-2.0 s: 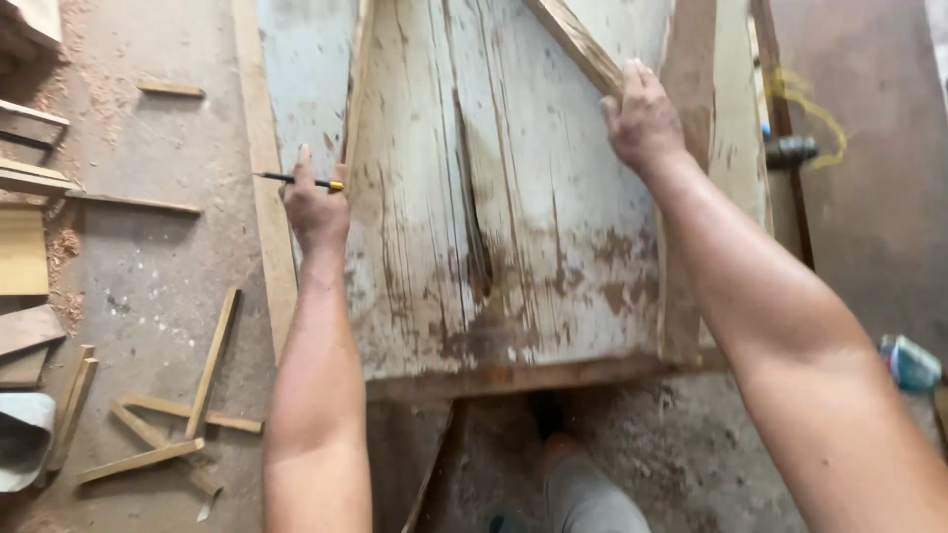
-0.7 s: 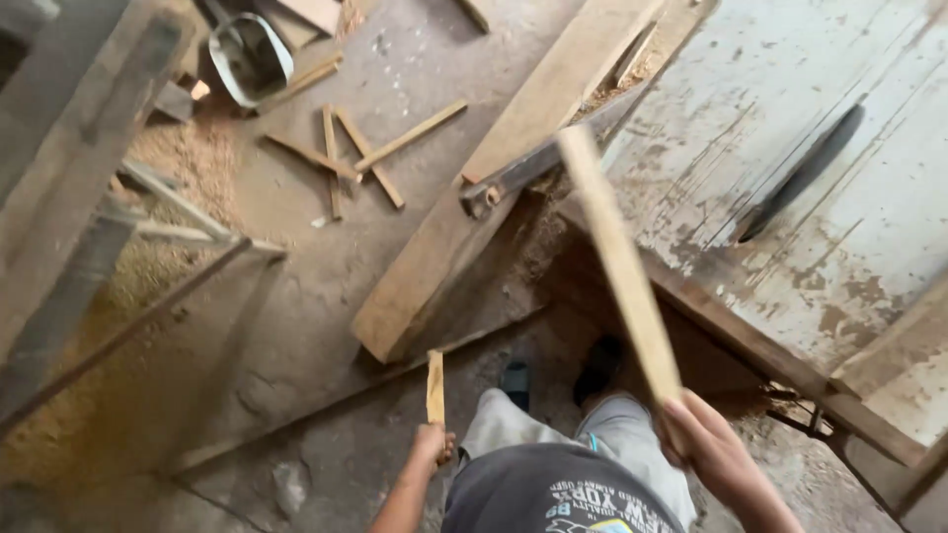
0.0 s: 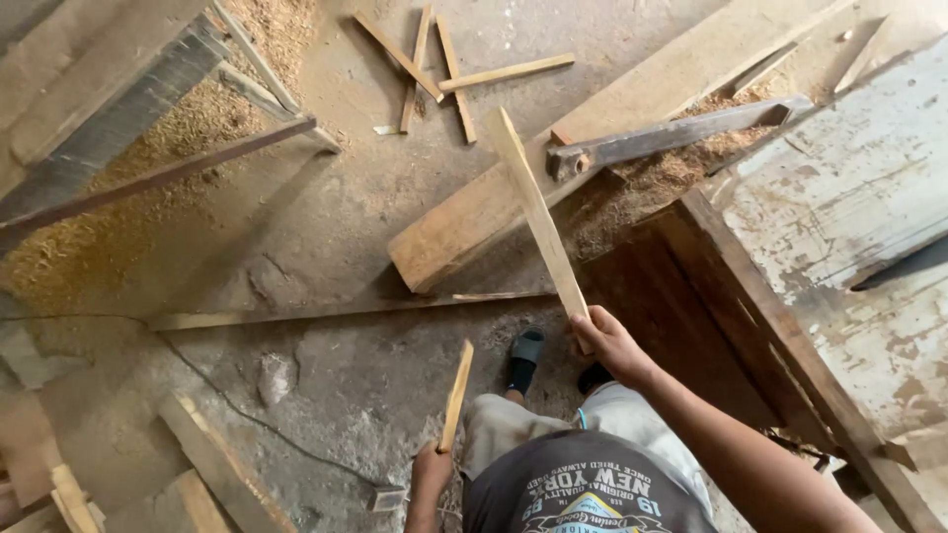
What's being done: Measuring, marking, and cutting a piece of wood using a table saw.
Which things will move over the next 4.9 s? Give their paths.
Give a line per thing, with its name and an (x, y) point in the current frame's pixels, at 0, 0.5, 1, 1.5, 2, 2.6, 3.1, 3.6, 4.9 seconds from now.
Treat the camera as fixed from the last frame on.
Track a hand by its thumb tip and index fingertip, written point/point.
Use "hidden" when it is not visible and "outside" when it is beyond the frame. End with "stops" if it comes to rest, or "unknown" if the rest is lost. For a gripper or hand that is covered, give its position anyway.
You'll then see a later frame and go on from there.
black pencil with yellow end: (471, 316) (510, 206) (603, 316) (622, 363) (575, 367) (579, 363) (585, 360) (582, 356) (614, 338)
long straight wooden strip: (542, 222) (612, 283) (772, 405) (749, 383) (702, 340) (700, 335) (702, 328) (701, 327) (731, 311)
pale tapered wood offcut: (456, 397) (518, 122) outside stops
left hand: (446, 441)/(441, 445) (534, 198)/(496, 155) (592, 382)/(604, 352) (642, 419)/(642, 373) (590, 413)/(597, 368) (592, 408)/(600, 365) (599, 404)/(605, 359) (597, 402)/(603, 358) (627, 384)/(633, 340)
right hand: (576, 314)/(573, 330) (646, 391)/(655, 385) (905, 487)/(918, 492) (711, 397)/(744, 383) (685, 356)/(722, 344) (687, 351)/(721, 335) (693, 343)/(725, 328) (684, 346)/(716, 332) (716, 324)/(748, 310)

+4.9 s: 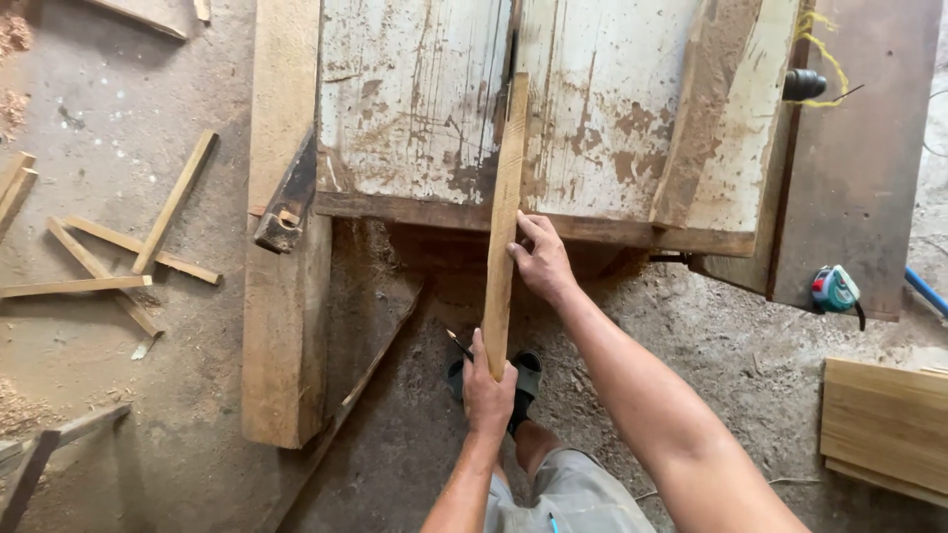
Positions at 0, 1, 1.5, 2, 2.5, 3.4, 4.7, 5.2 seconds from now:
black pencil with yellow end: (461, 345) (449, 380) (444, 368) (453, 330) (461, 292) (464, 247) (470, 237) (474, 203)
long straight wooden strip: (507, 225) (497, 256) (493, 247) (495, 203) (505, 161) (505, 116) (505, 107) (513, 95)
left hand: (508, 364)/(474, 328) (496, 397)/(463, 362) (491, 386)/(458, 351) (503, 348)/(468, 311) (512, 311)/(478, 275) (517, 267)/(481, 232) (482, 279)/(480, 223) (488, 249)/(488, 192)
right hand: (509, 247)/(516, 209) (501, 291)/(505, 256) (497, 271)/(505, 236) (504, 229)/(509, 194) (512, 193)/(519, 160) (507, 147)/(514, 113) (502, 183)/(498, 152) (515, 232)/(515, 187)

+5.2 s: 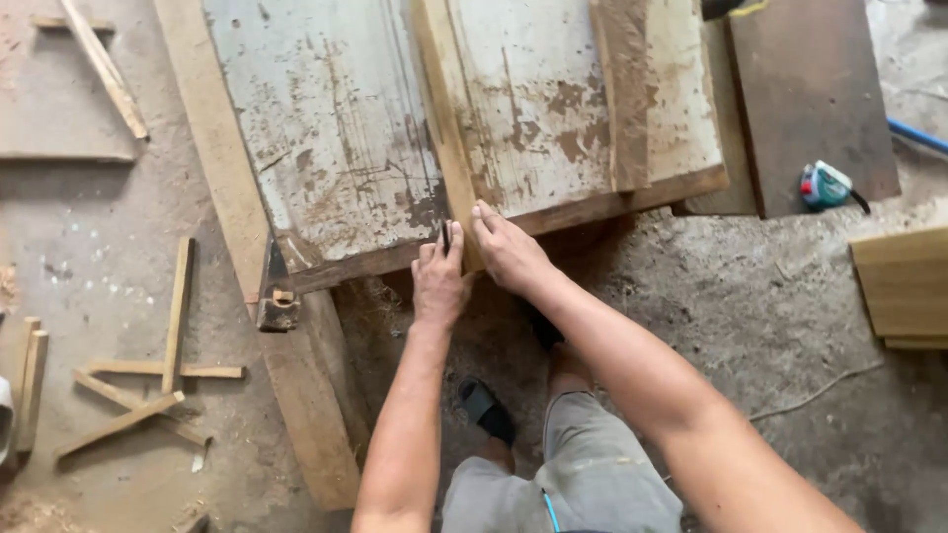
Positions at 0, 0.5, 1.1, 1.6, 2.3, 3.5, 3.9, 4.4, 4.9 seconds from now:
black pencil with yellow end: (446, 237) (435, 220) (440, 211) (437, 188) (376, 210) (298, 56) outside (419, 355) (604, 244)
long straight wooden strip: (447, 121) (432, 102) (441, 85) (436, 76) (436, 62) outside (583, 22) (412, 162) (310, 381)
thin wood sliver: hidden hidden hidden hidden hidden outside outside (162, 305) (162, 305)
left hand: (475, 276)/(455, 223) (466, 255)/(454, 209) (468, 227)/(460, 207) (462, 209)/(457, 187) (417, 228)/(395, 211) (353, 57)/(349, 61) outside (454, 352)/(421, 296) (307, 446)/(303, 457)
right hand: (495, 253)/(479, 210) (488, 230)/(472, 184) (489, 196)/(477, 166) (486, 185)/(474, 155) (485, 156)/(466, 116) (522, 24)/(541, 34) (651, 98)/(645, 97) (529, 375)/(521, 344) (619, 245)/(633, 216)

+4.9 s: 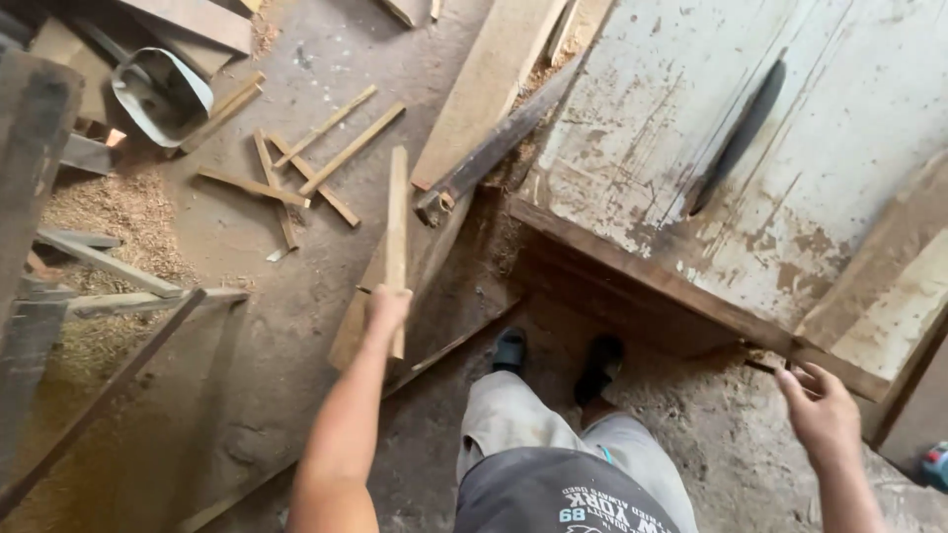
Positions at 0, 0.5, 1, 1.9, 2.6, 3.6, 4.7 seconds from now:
black pencil with yellow end: (761, 366) (757, 362) (753, 359) (662, 256) (763, 447) (552, 230) (865, 361)
long straight wooden strip: (397, 249) (328, 115) (471, 118) stops
curved rough wooden plank: (874, 259) (874, 259) (859, 301) (778, 325) (716, 318) stops
teal tape measure: (935, 466) (935, 466) (935, 466) outside (831, 468) (926, 372) (935, 384)
left hand: (408, 291)/(394, 295) (386, 223)/(337, 185) (801, 407)/(765, 355) (650, 284)/(677, 257) (801, 462)/(794, 447) (573, 229)/(560, 229) (886, 365)/(878, 358)
right hand: (781, 377)/(802, 368) (793, 371)/(863, 409) (734, 427)/(711, 409) (927, 456)/(943, 476) (816, 477)/(801, 422) (889, 370)/(886, 364) (879, 369)/(887, 369)

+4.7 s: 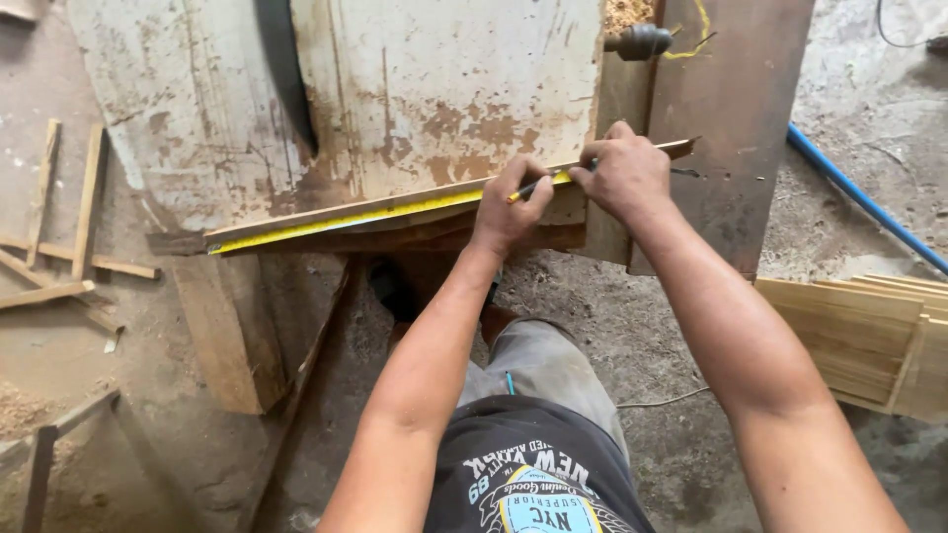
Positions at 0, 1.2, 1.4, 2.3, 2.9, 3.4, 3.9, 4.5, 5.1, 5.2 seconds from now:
black pencil with yellow end: (530, 188) (617, 304) (475, 257) (232, 196) (209, 183) (206, 170) (213, 167) (216, 141) (187, 268) (137, 299)
curved rough wooden plank: (444, 204) (444, 204) (444, 204) (276, 217) (258, 204) (252, 196) (248, 195) (242, 175) (188, 312) (200, 320)
short plank end piece: hidden hidden hidden hidden hidden hidden hidden hidden (496, 314) (463, 371)
teal tape measure: (600, 167) (685, 299) (733, 254) (766, 261) stops
left hand: (547, 180)/(541, 176) (632, 312)/(635, 293) (493, 254)/(489, 251) (273, 259)/(237, 195) (243, 239)/(213, 184) (241, 230)/(213, 175) (262, 226)/(218, 167) (260, 203)/(224, 146) (226, 311)/(191, 269) (209, 325)/(166, 300)
right hand: (572, 174)/(585, 164) (657, 331)/(670, 266) (688, 265)/(737, 227) (369, 238)/(365, 203) (366, 218)/(357, 183) (359, 206)/(346, 168) (351, 197)/(341, 160) (353, 181)/(350, 142) (567, 264)/(599, 265) (525, 321)/(561, 319)

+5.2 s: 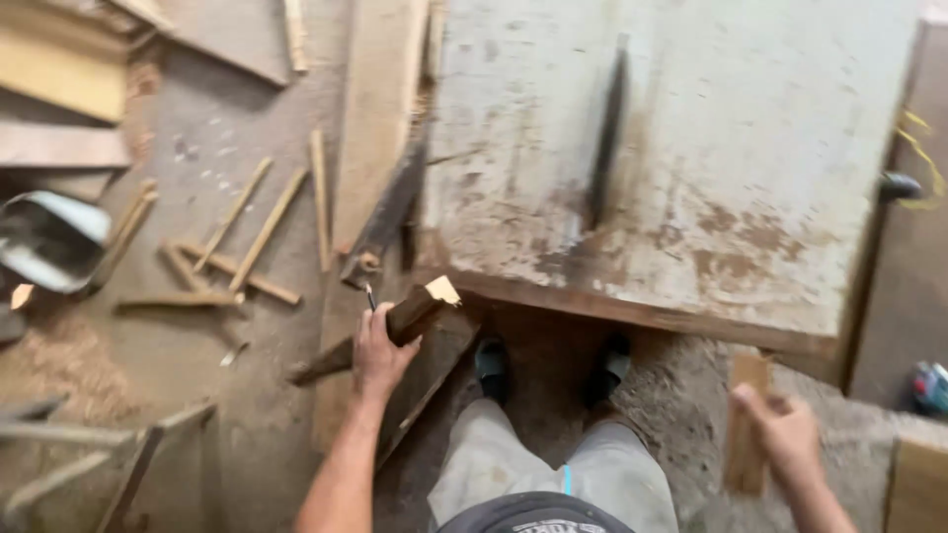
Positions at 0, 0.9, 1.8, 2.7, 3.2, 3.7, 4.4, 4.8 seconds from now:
black pencil with yellow end: (370, 299) hidden hidden (581, 525) (506, 525) (507, 526) (494, 498) (500, 502)
curved rough wooden plank: (378, 333) (526, 448) (692, 411) (649, 530) (602, 496) (579, 431) (555, 436) (549, 416)
short plank end piece: (747, 423) hidden hidden (192, 344) hidden hidden hidden hidden
left hand: (420, 338)/(397, 305) (529, 465)/(510, 430) (646, 494)/(614, 443) outside/(605, 523) (522, 531)/(533, 505) outside/(521, 517) (528, 531)/(512, 483) (532, 519)/(512, 475)
right hand: (739, 393)/(757, 398) (595, 532)/(602, 444) (673, 468)/(701, 423) outside/(644, 509) outside/(609, 486) outside/(569, 477) outside/(550, 513) outside/(553, 499)

